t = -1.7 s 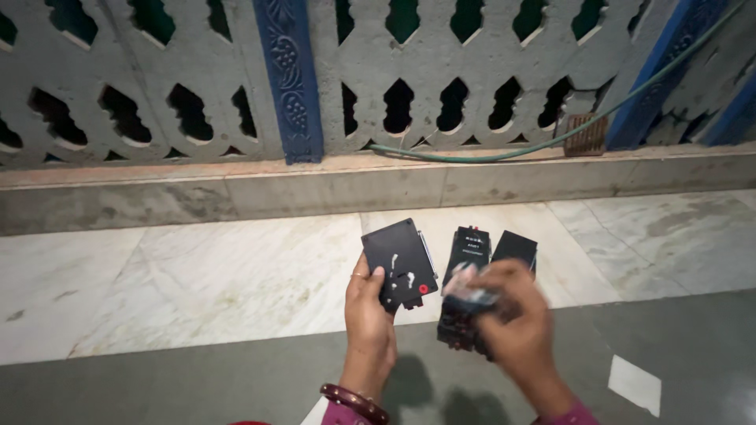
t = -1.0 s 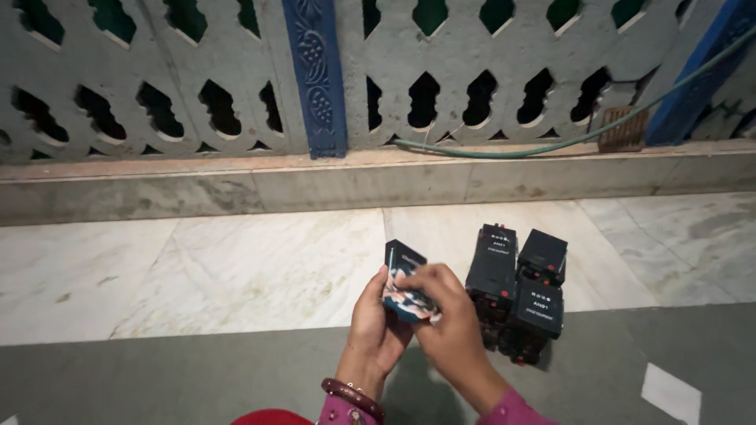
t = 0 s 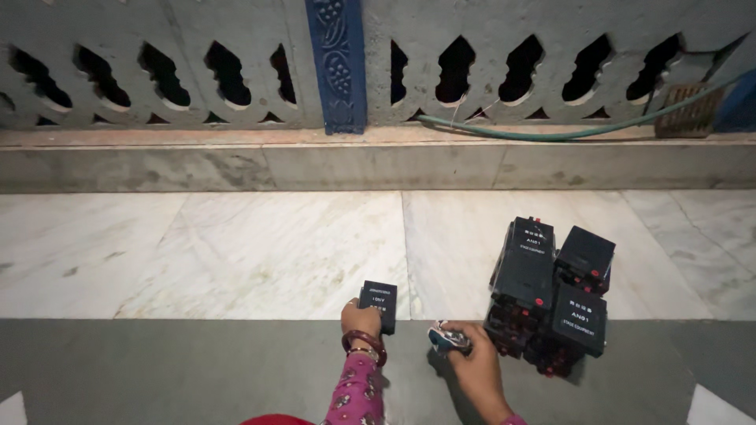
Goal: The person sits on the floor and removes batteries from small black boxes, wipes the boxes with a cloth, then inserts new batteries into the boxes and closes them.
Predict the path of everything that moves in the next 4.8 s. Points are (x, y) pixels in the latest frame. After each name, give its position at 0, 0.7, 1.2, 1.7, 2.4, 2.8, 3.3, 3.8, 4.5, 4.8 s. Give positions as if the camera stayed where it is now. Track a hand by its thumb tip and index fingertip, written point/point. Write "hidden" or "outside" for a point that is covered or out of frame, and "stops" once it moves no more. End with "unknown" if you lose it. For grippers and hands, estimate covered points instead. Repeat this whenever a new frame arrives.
small black box with white lettering: (523, 280) (523, 280) (524, 278) (462, 289) (428, 290) (417, 284) (420, 288) (430, 295) (426, 288) (425, 287)
floral patterned cloth: (448, 339) (590, 324) (611, 323) (445, 315) (437, 261) (424, 335) (435, 322) (489, 295) (489, 323) (498, 318)
left hand: (376, 312)/(366, 303) (544, 304)/(502, 254) (541, 290)/(503, 251) (420, 282)/(460, 280) (405, 277)/(429, 266) (396, 277)/(416, 287) (402, 280)/(414, 280) (416, 285)/(418, 272) (406, 287)/(408, 273) (405, 285)/(404, 274)
right hand: (453, 351)/(447, 329) (590, 338)/(589, 313) (607, 335)/(612, 311) (453, 315)/(439, 277) (461, 273)/(435, 243) (434, 357)/(426, 327) (451, 325)/(442, 296) (480, 294)/(482, 267) (487, 320)/(486, 293) (509, 310)/(504, 287)

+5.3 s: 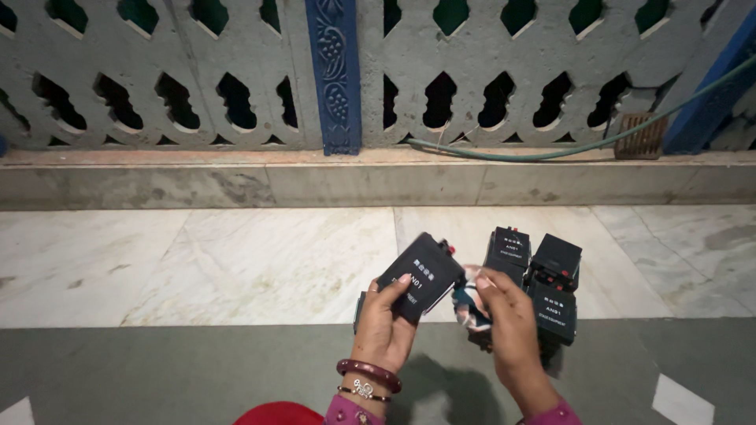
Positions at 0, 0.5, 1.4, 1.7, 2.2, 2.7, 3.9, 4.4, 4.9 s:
small black box with white lettering: (419, 276) (418, 273) (414, 274) (421, 276) (407, 267) (399, 273) (434, 278) (411, 272) (416, 280)
floral patterned cloth: (470, 302) (447, 322) (456, 304) (450, 268) (457, 306) (430, 291) (448, 282) (430, 324) (413, 288)
left hand: (406, 278)/(403, 268) (409, 277)/(417, 263) (406, 276)/(410, 268) (407, 278)/(407, 269) (389, 275)/(395, 262) (388, 279)/(411, 269) (415, 247)/(448, 259) (374, 253)/(417, 250) (388, 261)/(423, 260)
right hand: (482, 283)/(466, 274) (454, 320)/(444, 292) (462, 303)/(449, 283) (454, 274)/(454, 252) (463, 308)/(453, 286) (434, 299)/(429, 280) (452, 286)/(443, 262) (439, 332)/(419, 310) (427, 294)/(409, 271)

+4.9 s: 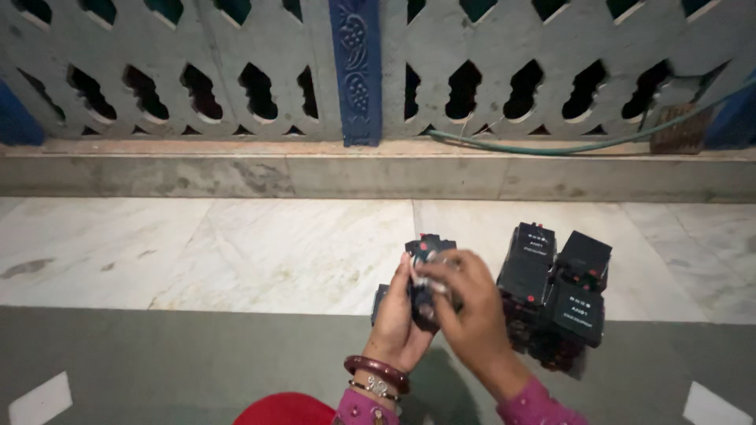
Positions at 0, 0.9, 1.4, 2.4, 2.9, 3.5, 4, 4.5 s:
small black box with white lettering: (430, 277) (407, 283) (442, 287) (451, 287) (427, 300) (433, 289) (464, 322) (485, 320)
floral patterned cloth: (426, 286) (458, 339) (466, 373) stops
black battery cover: (420, 287) (411, 294) (443, 305) (470, 314) (451, 350) (445, 339) hidden hidden
left hand: (402, 258)/(438, 258) (379, 261)/(408, 249) (404, 264)/(443, 254) (413, 260)/(460, 257) (398, 277)/(428, 275) (397, 271)/(439, 256) (442, 283)/(459, 295) (456, 295)/(454, 290)
right hand: (440, 292)/(423, 268) (466, 350)/(458, 339) (444, 335)/(465, 281) (462, 326)/(487, 291) (460, 366)/(463, 350) (482, 326)/(489, 306) (506, 317)/(465, 305) (520, 327)/(482, 297)

